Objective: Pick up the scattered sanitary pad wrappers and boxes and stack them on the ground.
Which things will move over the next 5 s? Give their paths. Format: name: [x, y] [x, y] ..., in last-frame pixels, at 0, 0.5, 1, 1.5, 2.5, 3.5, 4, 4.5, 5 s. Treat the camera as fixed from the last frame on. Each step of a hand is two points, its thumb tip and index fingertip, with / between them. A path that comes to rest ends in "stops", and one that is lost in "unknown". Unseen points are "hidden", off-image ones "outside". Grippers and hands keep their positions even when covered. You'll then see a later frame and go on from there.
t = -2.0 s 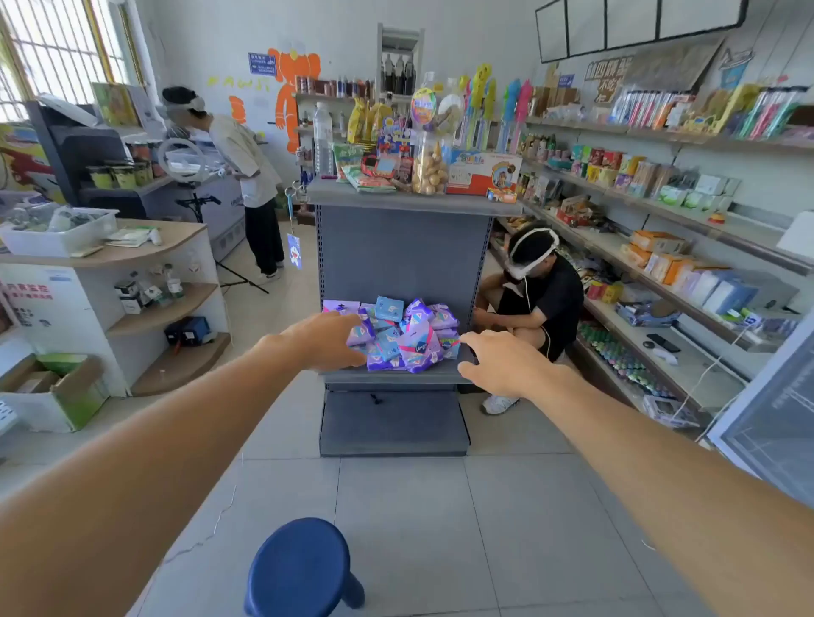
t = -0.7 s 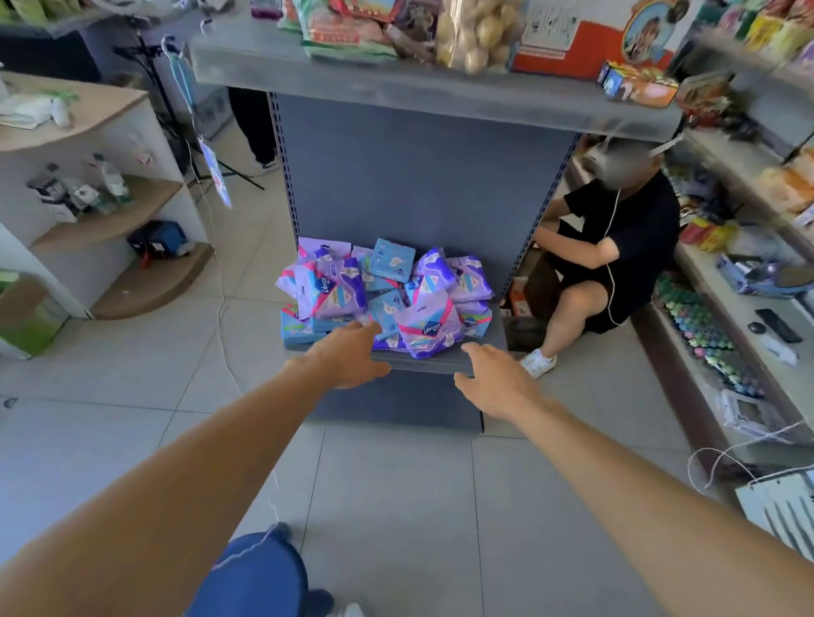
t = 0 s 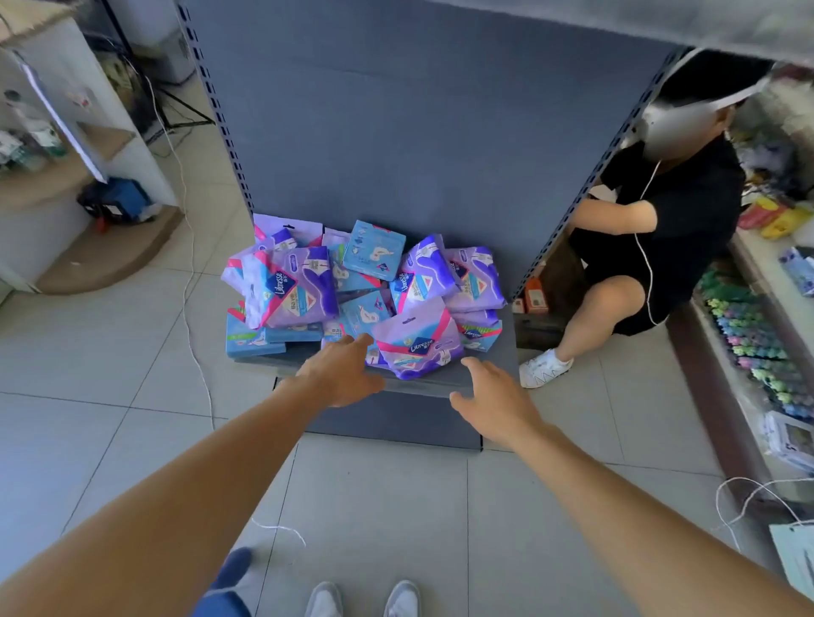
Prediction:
purple Libresse pad pack: [417, 340] [417, 339] [433, 341] [380, 347] [323, 354] hidden hidden hidden hidden
purple Libresse pad pack: [422, 275] [422, 275] [412, 290] [429, 292] [380, 354] [480, 472] [512, 576] [491, 578] [483, 577]
small blue pad box: [365, 314] [365, 314] [365, 314] [360, 395] [361, 558] stops
left hand: [381, 381]/[371, 340] [414, 371]/[386, 350] [413, 352]/[402, 339] [364, 343]/[361, 335] [342, 356]/[344, 356] [462, 472]/[463, 444] [503, 550]/[511, 528] [486, 558]/[506, 553] [472, 567]/[493, 557]
right hand: [453, 387]/[463, 354] [437, 326]/[448, 299] [411, 277]/[414, 247] [406, 292]/[422, 258] [402, 360]/[407, 363] [488, 499]/[507, 488] [506, 589]/[537, 603] [482, 587]/[517, 606] [472, 580]/[497, 600]

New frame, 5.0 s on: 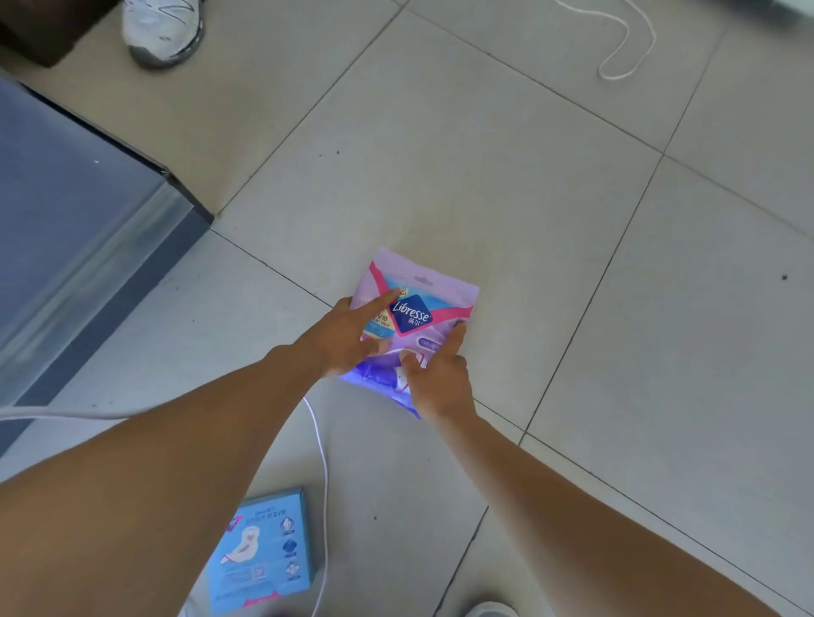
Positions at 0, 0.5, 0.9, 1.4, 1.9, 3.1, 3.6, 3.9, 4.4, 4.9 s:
purple Libresse pad pack: [411, 327] [391, 344] [391, 344] [391, 344] [391, 344] [391, 344] [391, 344] [391, 344] [391, 344] hidden
small blue pad box: [259, 552] [259, 552] [259, 552] [275, 530] [215, 483] [281, 316] [260, 327] stops
left hand: [385, 337]/[392, 288] [264, 385]/[255, 310] outside/[94, 545] [247, 548]/[208, 538] [139, 505]/[129, 491] [271, 349]/[281, 315] [197, 378]/[151, 304] unknown
right hand: [403, 350]/[456, 322] [338, 407]/[393, 335] [248, 565]/[287, 484] [283, 530]/[289, 507] [211, 485]/[245, 482] [266, 389]/[295, 322] [224, 385]/[214, 307] unknown

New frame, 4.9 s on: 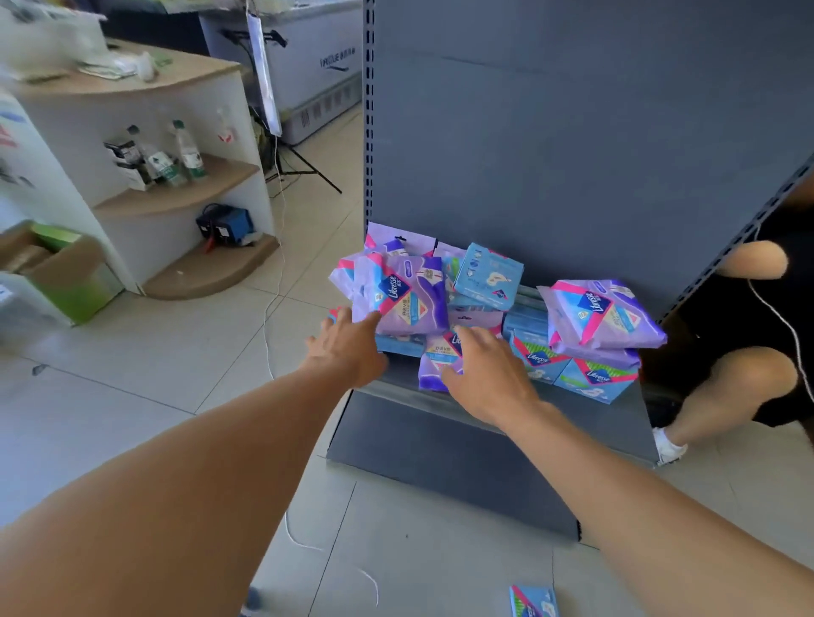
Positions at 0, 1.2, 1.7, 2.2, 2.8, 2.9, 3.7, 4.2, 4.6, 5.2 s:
purple Libresse pad pack: [401, 294] [400, 300] [350, 262] [267, 279] [275, 281] [279, 278] [336, 250] hidden hidden hidden
purple Libresse pad pack: [352, 267] [352, 267] [364, 271] [377, 276] [375, 240] [373, 238] [370, 304] [532, 400] outside outside
left hand: [380, 357]/[377, 312] [381, 308]/[352, 267] [343, 265]/[338, 266] [261, 285]/[254, 283] [269, 286]/[261, 282] [273, 282]/[264, 278] [330, 302]/[334, 305] [490, 340]/[491, 351] [675, 583]/[686, 516] outside
right hand: [440, 363]/[455, 330] [393, 290]/[404, 271] [358, 251]/[368, 267] [382, 273]/[401, 261] [393, 240]/[388, 245] [394, 249]/[384, 250] [383, 317]/[397, 313] [533, 407]/[551, 415] outside outside

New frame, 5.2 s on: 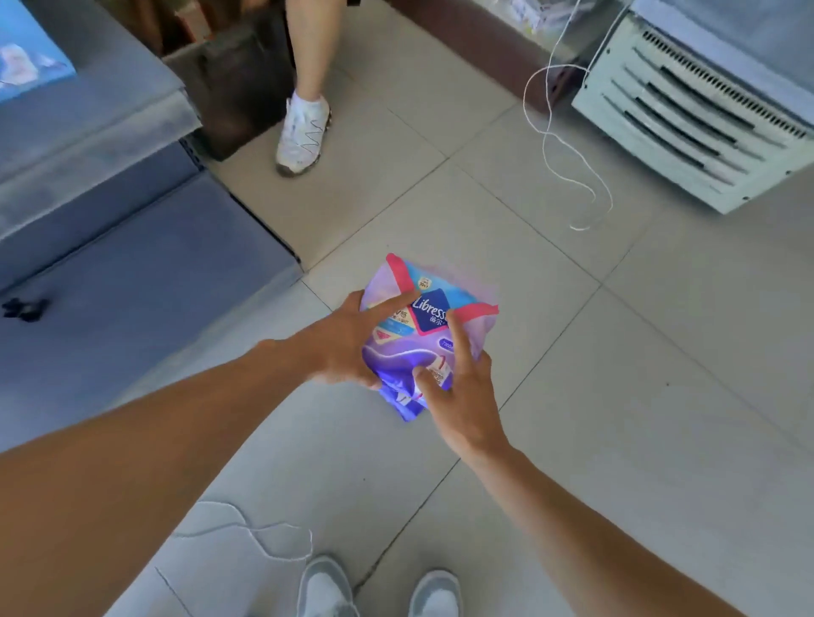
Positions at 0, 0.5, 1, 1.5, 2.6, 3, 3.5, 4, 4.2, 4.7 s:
purple Libresse pad pack: [426, 328] [417, 354] [413, 358] [412, 347] stops
left hand: [382, 381]/[414, 289] [373, 373]/[412, 329] [367, 388]/[398, 321] [99, 336]/[68, 237] unknown
right hand: [422, 363]/[451, 309] [408, 378]/[432, 347] [404, 380]/[436, 345] [202, 344]/[198, 299] outside outside outside outside outside outside

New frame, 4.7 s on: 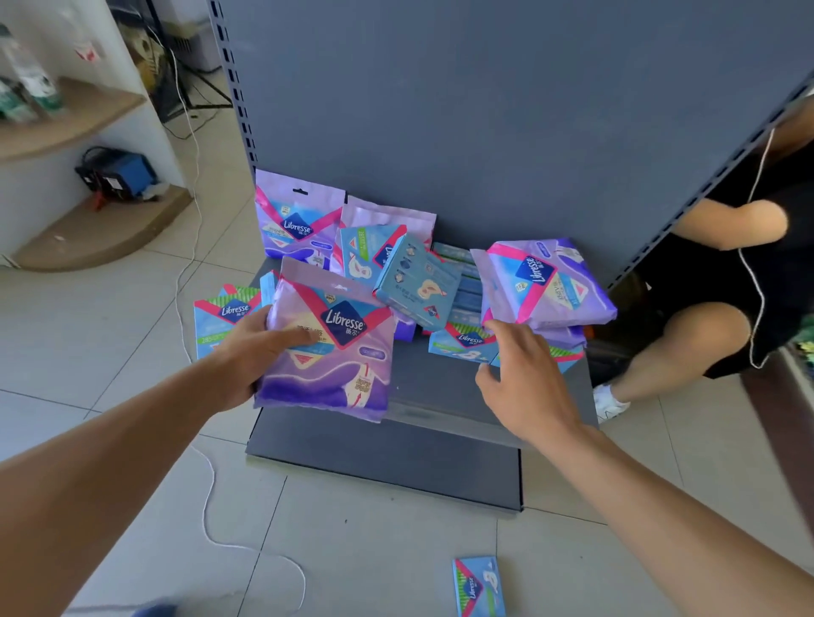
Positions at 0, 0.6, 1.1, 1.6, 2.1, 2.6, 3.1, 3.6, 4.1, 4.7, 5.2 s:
purple Libresse pad pack: [328, 341] [317, 348] [315, 334] [276, 269] [275, 256] [276, 258] [328, 311] hidden hidden hidden hidden
purple Libresse pad pack: [336, 265] [336, 265] [336, 265] [381, 271] [376, 263] [417, 238] [404, 333] [547, 407] outside outside outside
left hand: [323, 333]/[313, 319] [307, 341]/[297, 324] [304, 329]/[296, 314] [259, 267]/[263, 260] [263, 259]/[263, 251] [262, 260]/[266, 253] [361, 326]/[368, 307] [492, 388]/[488, 303] outside/[620, 552] outside outside
right hand: [485, 365]/[490, 325] [469, 371]/[473, 334] [443, 360]/[447, 323] [387, 309]/[402, 308] [372, 293]/[391, 286] [445, 241]/[447, 248] [435, 338]/[421, 327] [556, 396]/[592, 373] outside outside outside

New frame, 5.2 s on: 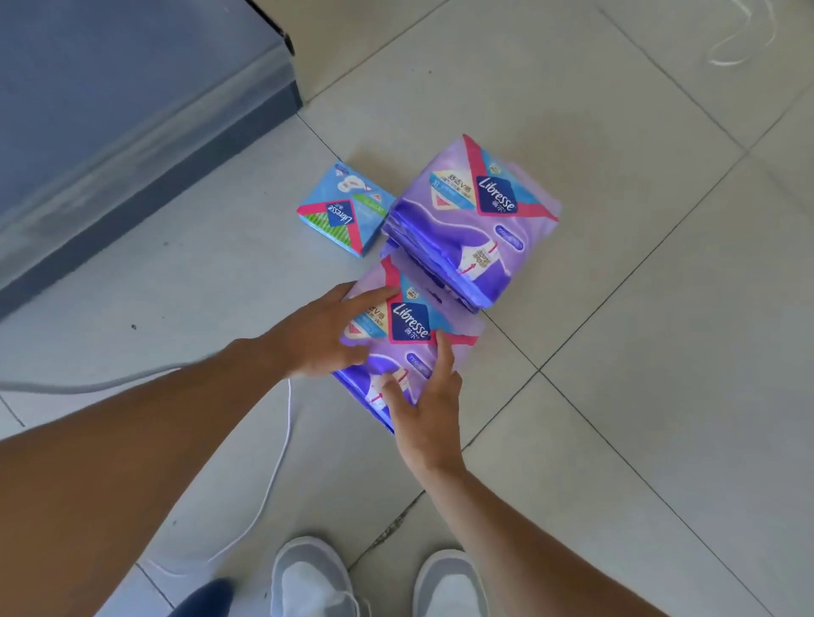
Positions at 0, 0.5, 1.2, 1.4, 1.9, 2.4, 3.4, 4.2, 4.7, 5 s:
purple Libresse pad pack: [404, 337] [397, 353] hidden hidden hidden hidden hidden hidden hidden hidden
left hand: [367, 347]/[391, 284] [336, 361]/[369, 300] unknown
right hand: [391, 375]/[432, 335] [410, 386]/[435, 336] unknown

